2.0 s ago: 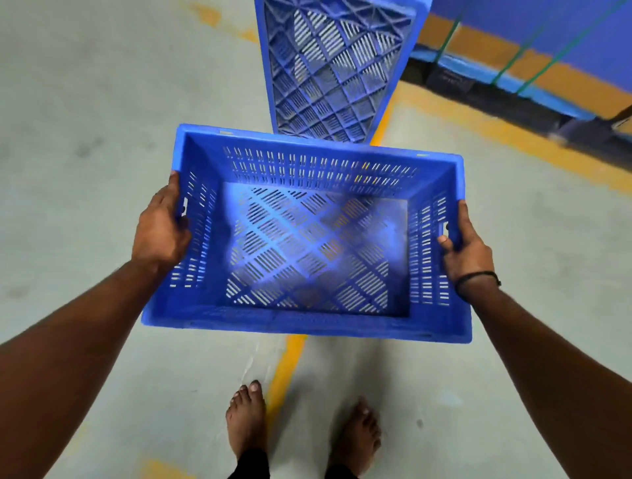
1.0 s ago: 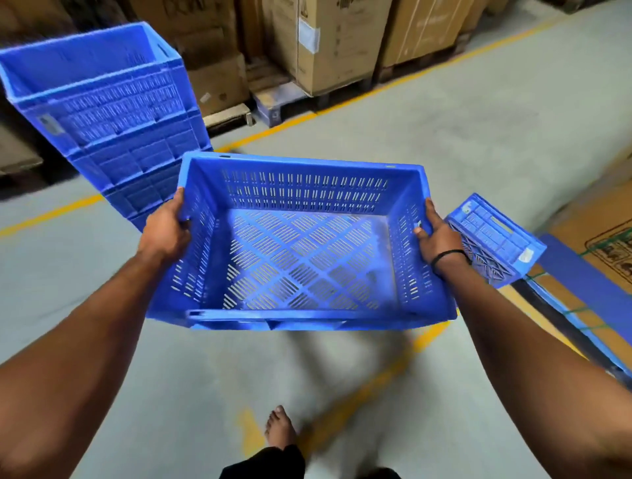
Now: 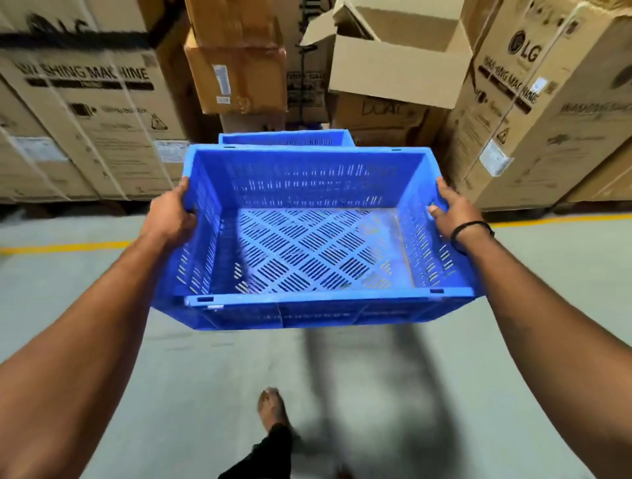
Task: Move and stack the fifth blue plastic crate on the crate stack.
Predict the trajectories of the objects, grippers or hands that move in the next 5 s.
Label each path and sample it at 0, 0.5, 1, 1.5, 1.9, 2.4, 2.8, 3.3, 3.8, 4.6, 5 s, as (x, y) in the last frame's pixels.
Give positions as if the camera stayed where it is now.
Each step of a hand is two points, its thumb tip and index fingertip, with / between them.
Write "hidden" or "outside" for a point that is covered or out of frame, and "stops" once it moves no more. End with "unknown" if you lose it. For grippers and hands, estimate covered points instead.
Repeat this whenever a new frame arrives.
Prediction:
blue slotted plastic crate: (314, 237) (284, 168) (289, 144) (290, 143) stops
left hand: (191, 210)/(182, 177) (186, 132)/(184, 110) (209, 104)/(209, 90) (209, 107)/(206, 92) (211, 104)/(206, 89) (215, 101)/(209, 85) (224, 110)/(210, 89) (222, 113)/(208, 91) (226, 120)/(207, 93) (230, 121)/(209, 96) (237, 103)/(226, 88)
right hand: (430, 207)/(439, 180) (373, 136)/(381, 113) (363, 109)/(368, 94) (360, 102)/(363, 86) (359, 103)/(364, 87) (361, 103)/(365, 86) (348, 105)/(362, 89) (344, 109)/(359, 93) (344, 110)/(358, 96) (350, 111)/(364, 96) (351, 102)/(369, 89)

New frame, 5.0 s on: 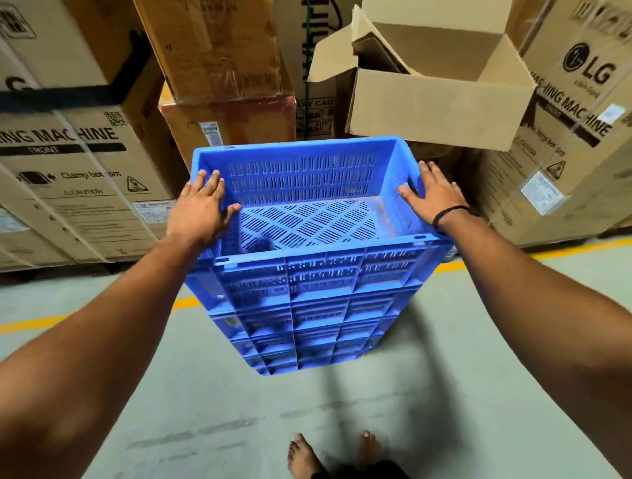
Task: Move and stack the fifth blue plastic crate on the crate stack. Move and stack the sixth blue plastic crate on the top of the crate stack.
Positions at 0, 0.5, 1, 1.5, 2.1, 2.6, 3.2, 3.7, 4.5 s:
left hand: (236, 205)/(218, 179) (374, 330)/(357, 282) outside unknown
right hand: (401, 188)/(424, 163) (499, 306)/(527, 273) outside unknown

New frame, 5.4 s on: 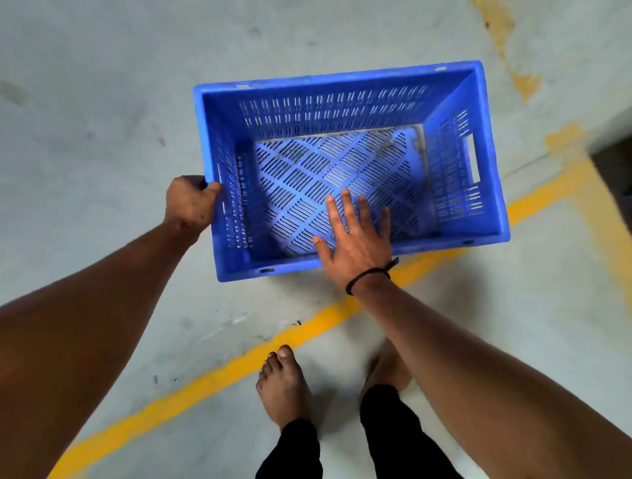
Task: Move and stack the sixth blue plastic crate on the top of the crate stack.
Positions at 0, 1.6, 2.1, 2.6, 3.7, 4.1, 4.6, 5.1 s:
blue slotted plastic crate: (348, 170) (336, 180) (336, 183) (343, 10) hidden hidden hidden hidden
left hand: (217, 186)/(215, 197) (226, 180)/(201, 133) (203, 177)/(182, 127) unknown
right hand: (318, 242)/(332, 202) (451, 182)/(465, 129) (466, 176)/(484, 127) outside unknown

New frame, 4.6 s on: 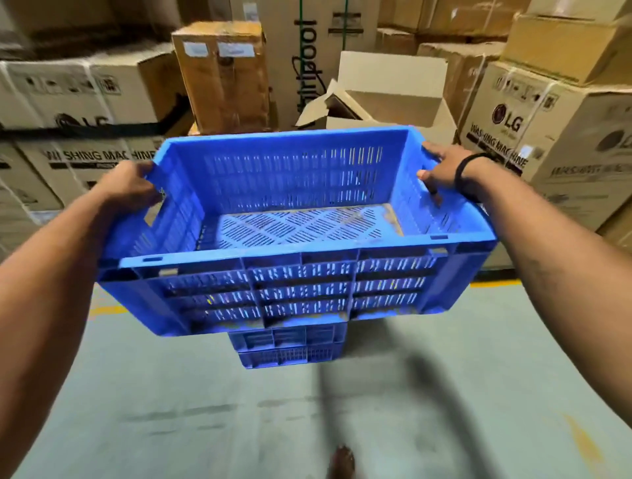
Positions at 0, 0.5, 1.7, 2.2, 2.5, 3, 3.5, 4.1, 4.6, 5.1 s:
blue slotted plastic crate: (298, 231) (279, 169) (272, 163) (274, 172) (272, 167) (269, 157) stops
left hand: (153, 196)/(163, 186) (173, 135)/(179, 129) (182, 124)/(178, 115) unknown
right hand: (420, 173)/(428, 141) (367, 118)/(373, 96) (355, 119)/(358, 105) (353, 119)/(355, 103) (333, 129)/(343, 109) (332, 128)/(340, 112) (331, 132)/(341, 122) (334, 137)/(344, 122) (330, 132)/(341, 118) (331, 130)/(342, 121)

